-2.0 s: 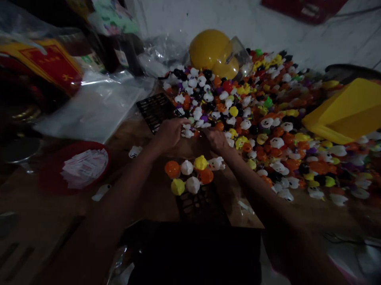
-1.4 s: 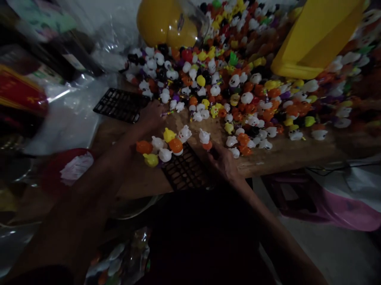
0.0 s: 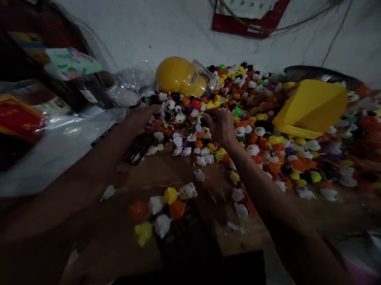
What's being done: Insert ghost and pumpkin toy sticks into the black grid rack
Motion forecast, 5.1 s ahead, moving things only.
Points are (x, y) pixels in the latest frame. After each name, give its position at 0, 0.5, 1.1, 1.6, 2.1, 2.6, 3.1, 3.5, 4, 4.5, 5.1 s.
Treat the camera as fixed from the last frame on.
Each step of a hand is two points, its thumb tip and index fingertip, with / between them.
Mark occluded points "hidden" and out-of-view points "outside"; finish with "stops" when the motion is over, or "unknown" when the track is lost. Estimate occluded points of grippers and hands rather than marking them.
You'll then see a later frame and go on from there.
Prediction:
black toy stick with white collar: hidden (246, 259) outside (243, 266) (205, 198) (198, 196) (194, 192) stops
black toy stick with white collar: hidden (152, 261) outside (163, 283) (149, 266) (149, 242) (150, 208) (162, 253) (183, 249) (183, 230) (171, 254)
small white toy with striped stick: hidden hidden hidden hidden outside (130, 279) (117, 265) outside outside (140, 277) outside
left hand: (164, 106)/(162, 118) (184, 283)/(174, 253) outside/(195, 284) unknown
right hand: (202, 116)/(201, 119) (251, 239)/(223, 213) (251, 272)/(221, 241) (220, 275)/(212, 268) (194, 207)/(192, 203) (190, 203)/(190, 202) (188, 202)/(187, 201) outside (182, 264)/(182, 260) (185, 255)/(188, 247) (192, 243)/(190, 245)

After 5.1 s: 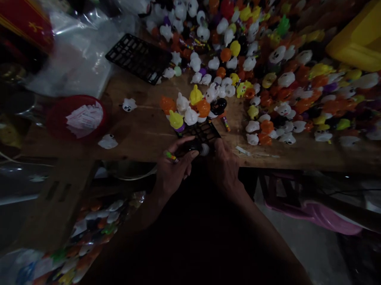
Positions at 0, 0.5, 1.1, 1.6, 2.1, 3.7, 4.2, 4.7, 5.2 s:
black toy stick with white collar: (194, 148) (210, 136) (193, 140) (186, 134) (186, 138) (186, 138) (186, 138) (186, 138) hidden
small white toy with striped stick: (171, 157) (149, 162) (160, 165) (160, 173) hidden (232, 118) (248, 70) hidden hidden
black grid rack: (198, 133) (198, 133) (199, 142) (205, 145) (212, 143) stops
left hand: (198, 149)/(194, 138) (171, 152)/(174, 148) (177, 156)/(183, 152) (157, 156)/(173, 161) (194, 180)/(190, 185) unknown
right hand: (209, 150)/(208, 150) (199, 145)/(196, 144) (187, 145)/(189, 149) (183, 144)/(184, 144) (192, 181)/(181, 173) (237, 126)/(233, 127) (250, 78)/(245, 80) (239, 93)/(234, 97) (274, 44)/(267, 51)

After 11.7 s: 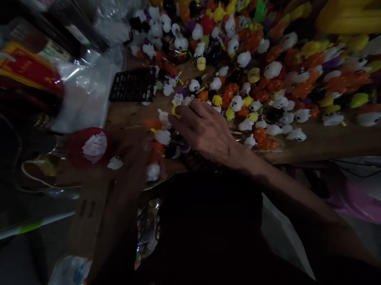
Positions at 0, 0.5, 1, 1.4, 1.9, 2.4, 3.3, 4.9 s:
small white ghost stick: (153, 171) (153, 171) (156, 173) (155, 176) (161, 170) (163, 169) (157, 170) (176, 189)
orange pumpkin toy stick: (157, 151) (184, 143) (203, 138) (191, 144) (177, 153) (178, 154) (198, 135) (177, 140)
left hand: (151, 137)/(164, 143) (156, 139)/(170, 135) (159, 147)/(170, 139) (160, 150)/(169, 143) (163, 152)/(169, 142) (162, 152)/(169, 142) (160, 149)/(167, 140) (175, 171)/(187, 169)

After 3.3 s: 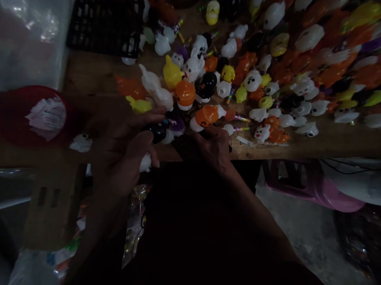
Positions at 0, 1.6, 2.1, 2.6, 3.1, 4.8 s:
white ghost stick with orange collar: (225, 114) (225, 114) (224, 106) (224, 132) hidden hidden
small white ghost stick: (145, 163) (174, 193) (193, 152) (190, 169) hidden hidden
orange pumpkin toy stick: (205, 116) (174, 121) (176, 117) stops
left hand: (150, 132)/(162, 119) (174, 167)/(191, 164) (203, 153)/(199, 141) (202, 147)/(203, 147) unknown
right hand: (189, 130)/(188, 133) (181, 132)/(180, 131) (243, 119)/(236, 117) (248, 129)/(238, 128) (192, 117)/(189, 115) (214, 28)/(213, 32)

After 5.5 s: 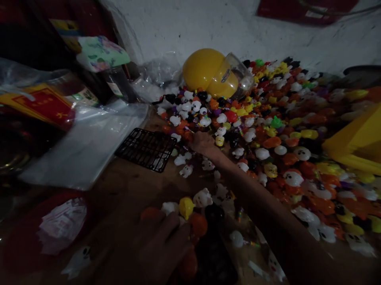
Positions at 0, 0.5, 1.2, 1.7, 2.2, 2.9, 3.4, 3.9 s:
orange pumpkin toy stick: (186, 135) (246, 170) (234, 245) (218, 240) (198, 225) (197, 226) (190, 225) (206, 223)
left hand: (175, 243)/(185, 240) (191, 256)/(185, 236) unknown
right hand: (187, 144)/(194, 141) (230, 188)/(230, 178) (213, 257)/(210, 247) (203, 247)/(199, 239) (191, 234)/(192, 233) (190, 234)/(189, 230) (190, 231)/(191, 235) (195, 231)/(193, 233)

